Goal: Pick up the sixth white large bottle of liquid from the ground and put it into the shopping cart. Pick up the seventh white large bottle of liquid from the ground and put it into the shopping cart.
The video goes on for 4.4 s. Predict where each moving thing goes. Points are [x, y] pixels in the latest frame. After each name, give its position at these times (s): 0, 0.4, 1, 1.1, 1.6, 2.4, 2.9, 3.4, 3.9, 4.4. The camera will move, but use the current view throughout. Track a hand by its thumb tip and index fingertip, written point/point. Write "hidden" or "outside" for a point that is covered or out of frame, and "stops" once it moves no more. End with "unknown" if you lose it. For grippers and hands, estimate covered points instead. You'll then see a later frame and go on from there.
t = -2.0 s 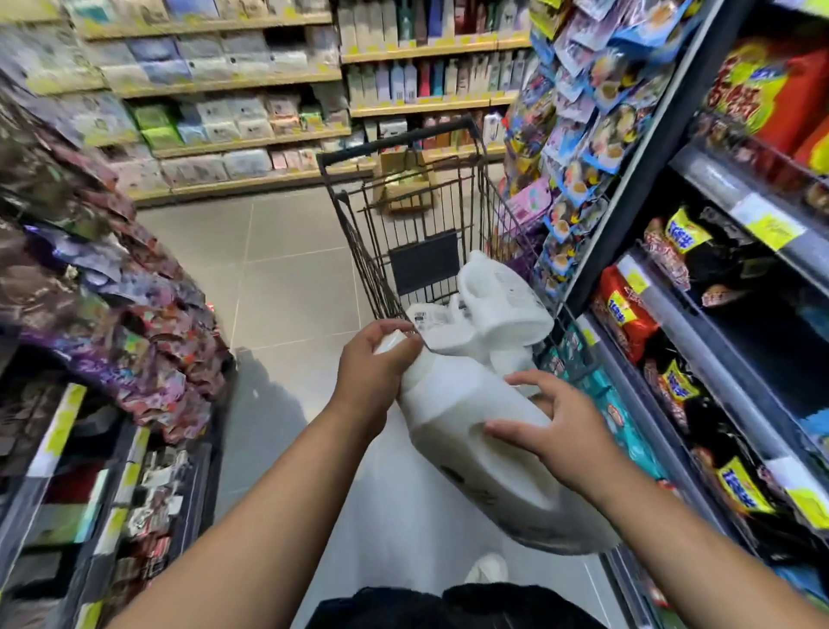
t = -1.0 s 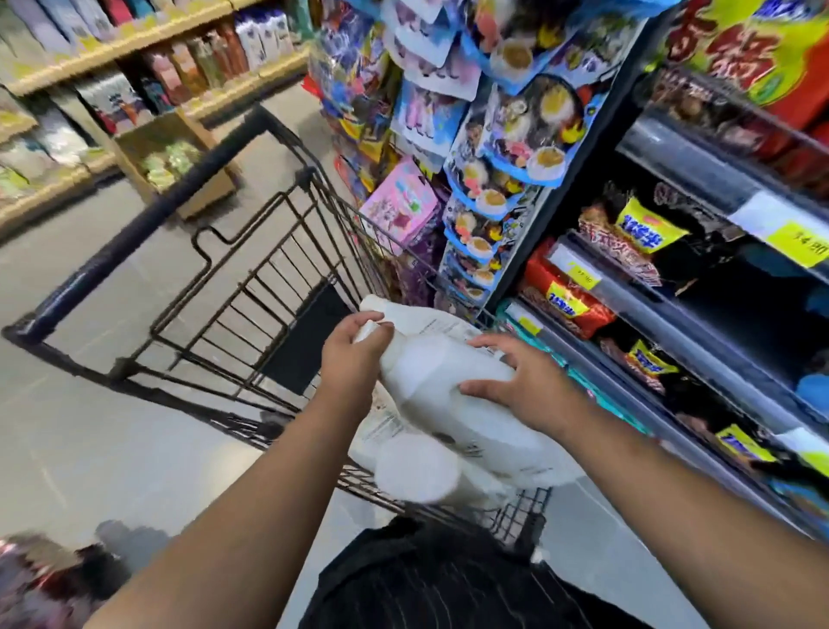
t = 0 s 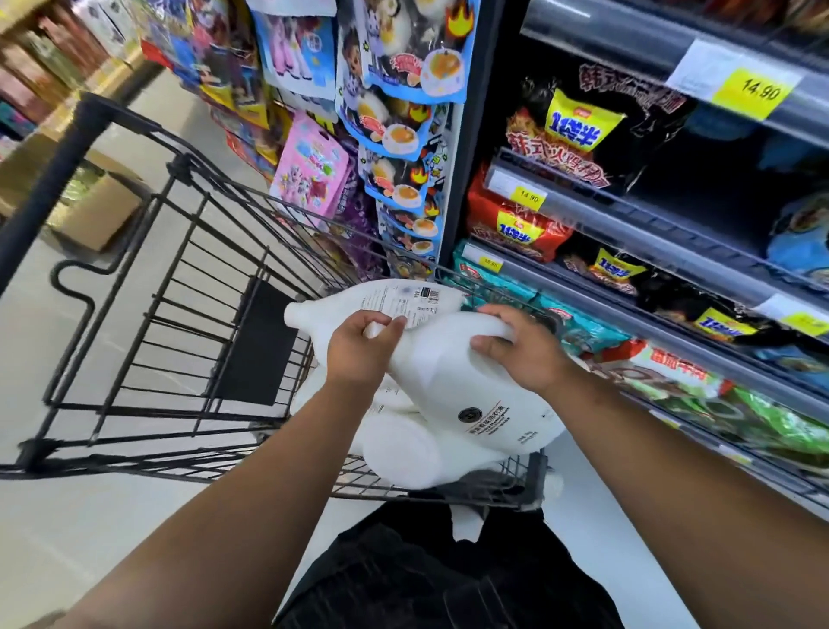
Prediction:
large white detergent bottle: [469, 385] [467, 387] [523, 402] [523, 402] [523, 402] hidden hidden hidden hidden hidden
left hand: [401, 318]/[392, 327] [405, 324]/[397, 328] [575, 337]/[563, 298] [684, 365]/[679, 319] outside outside unknown
right hand: [468, 338]/[475, 310] [477, 343]/[488, 311] [673, 376]/[699, 331] [786, 412]/[823, 365] outside unknown

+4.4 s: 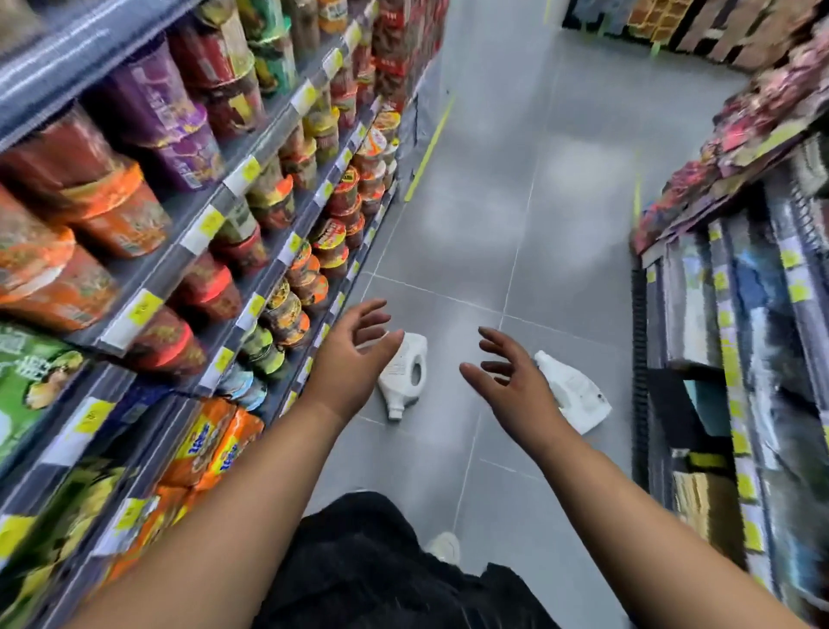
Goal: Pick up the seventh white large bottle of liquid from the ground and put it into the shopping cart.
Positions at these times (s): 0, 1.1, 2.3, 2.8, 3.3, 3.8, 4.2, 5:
large white detergent bottle: [403, 371] [403, 371] [402, 366] [411, 390] [397, 388] [344, 397] [341, 498] outside
left hand: [396, 331]/[384, 301] [384, 364]/[371, 363] [395, 407]/[383, 409] [384, 400]/[377, 405] [351, 399]/[343, 401] [285, 436]/[273, 443] [276, 611]/outside unknown
right hand: [458, 360]/[477, 324] [421, 358]/[413, 336] [421, 391]/[407, 380] [415, 399]/[405, 380] [398, 401]/[384, 377] [360, 412]/[318, 387] [365, 543]/[287, 525] unknown

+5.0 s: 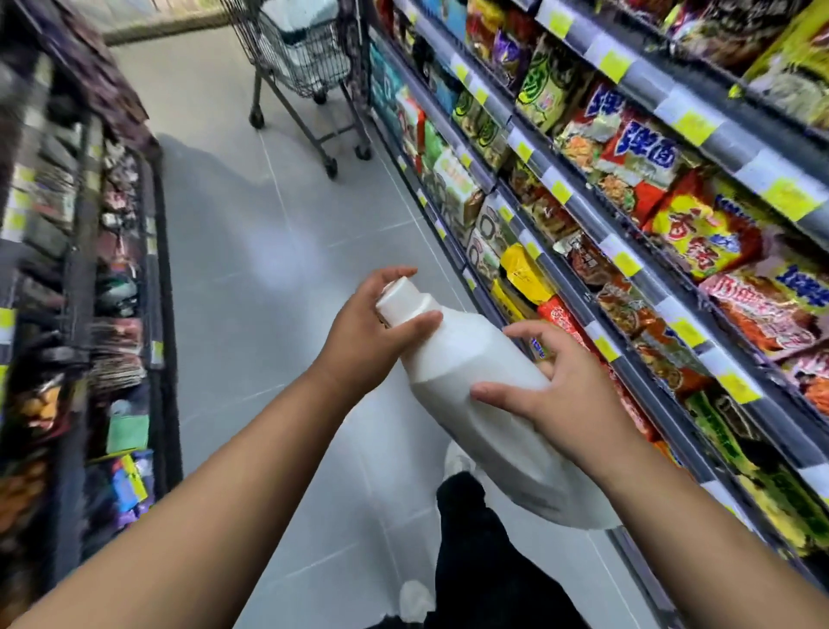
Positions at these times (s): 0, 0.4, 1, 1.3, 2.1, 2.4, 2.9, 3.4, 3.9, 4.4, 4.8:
large white detergent bottle: [492, 409] [381, 169] [287, 0] outside outside outside outside outside outside outside outside
left hand: [432, 306]/[415, 266] [317, 120]/[298, 95] outside outside outside outside outside outside outside outside outside
right hand: [465, 384]/[493, 327] [351, 143]/[368, 113] outside outside outside outside outside outside outside outside outside

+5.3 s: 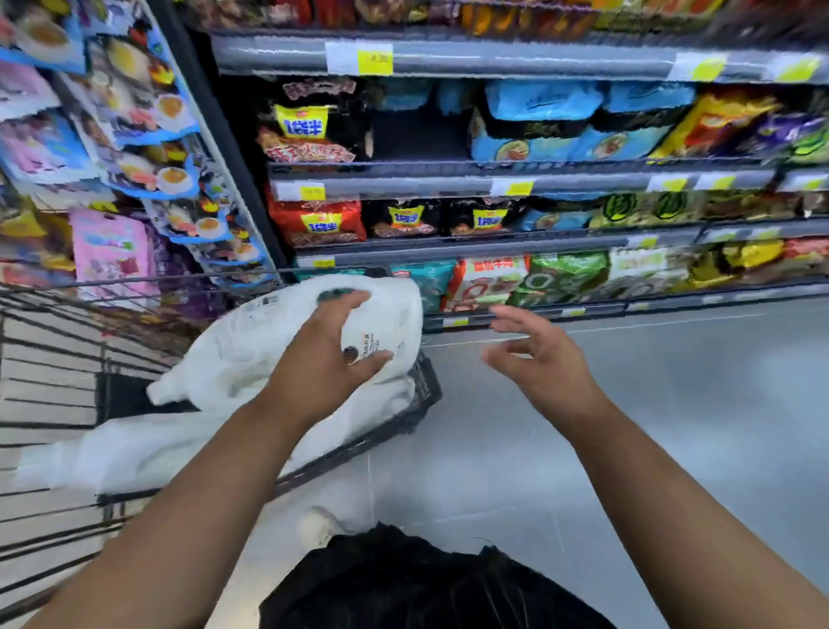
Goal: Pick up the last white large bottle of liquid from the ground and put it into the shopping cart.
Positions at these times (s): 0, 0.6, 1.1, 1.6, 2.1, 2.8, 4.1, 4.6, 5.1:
left hand: [388, 351]/[370, 293] outside outside outside outside outside outside outside outside
right hand: [480, 350]/[486, 309] outside outside outside outside outside outside outside outside

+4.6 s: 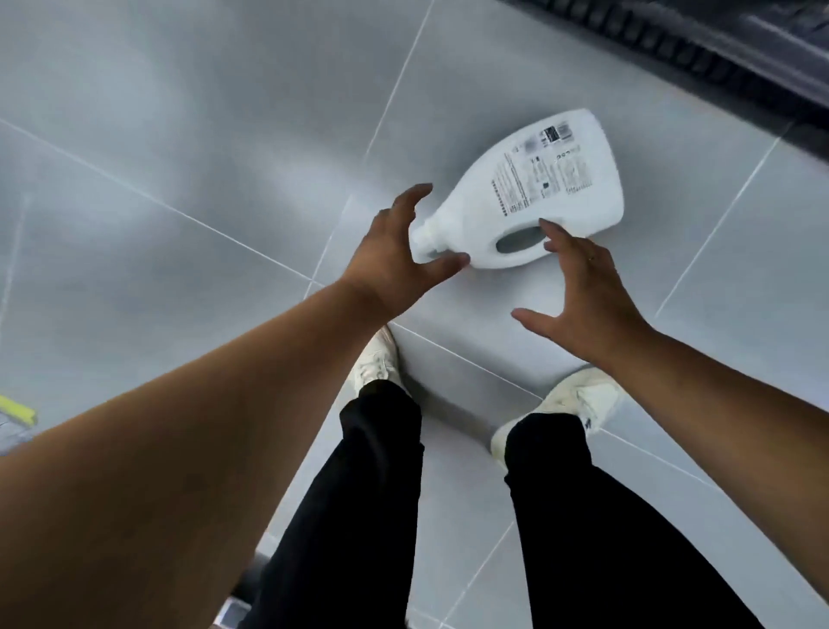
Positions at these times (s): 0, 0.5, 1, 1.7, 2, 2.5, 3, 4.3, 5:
large white detergent bottle: [534, 192] [534, 192] [542, 199] [488, 304] [525, 346] hidden hidden hidden hidden
left hand: [462, 256]/[425, 188] [452, 262]/[434, 216] [448, 246]/[431, 217] [447, 246]/[425, 228] [455, 228]/[439, 172] unknown
right hand: [514, 314]/[545, 225] [491, 304]/[502, 230] [510, 272]/[507, 208] [467, 331]/[509, 272] [489, 397]/[572, 296] unknown

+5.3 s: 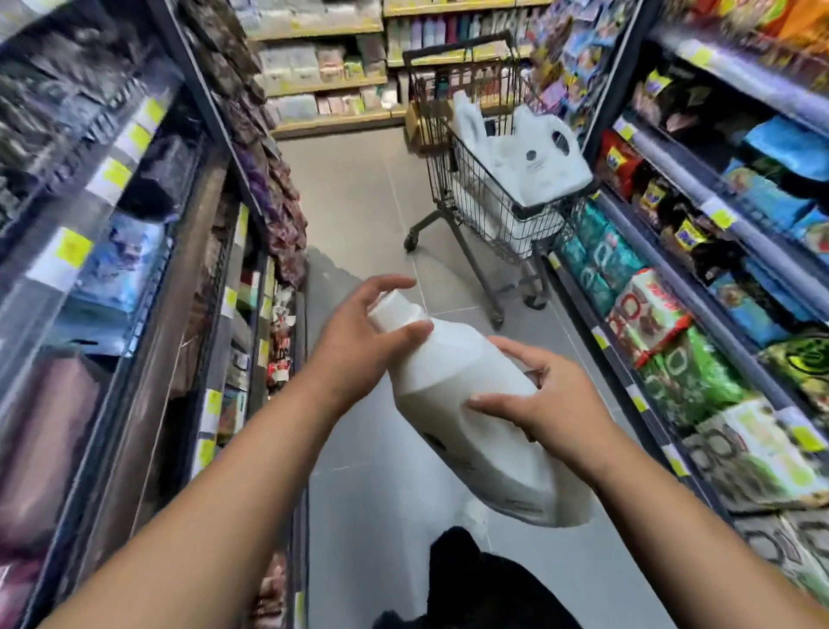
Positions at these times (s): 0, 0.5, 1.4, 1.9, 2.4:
large white detergent bottle: [482, 421] [479, 195] [497, 71] [505, 56] [501, 60]
left hand: [431, 317]/[419, 278] [454, 149]/[447, 125] [490, 42]/[488, 30] [506, 28]/[508, 20] [514, 37]/[519, 32]
right hand: [471, 398]/[479, 336] [474, 183]/[484, 160] [494, 60]/[507, 53] [503, 39]/[518, 36] [503, 42]/[521, 46]

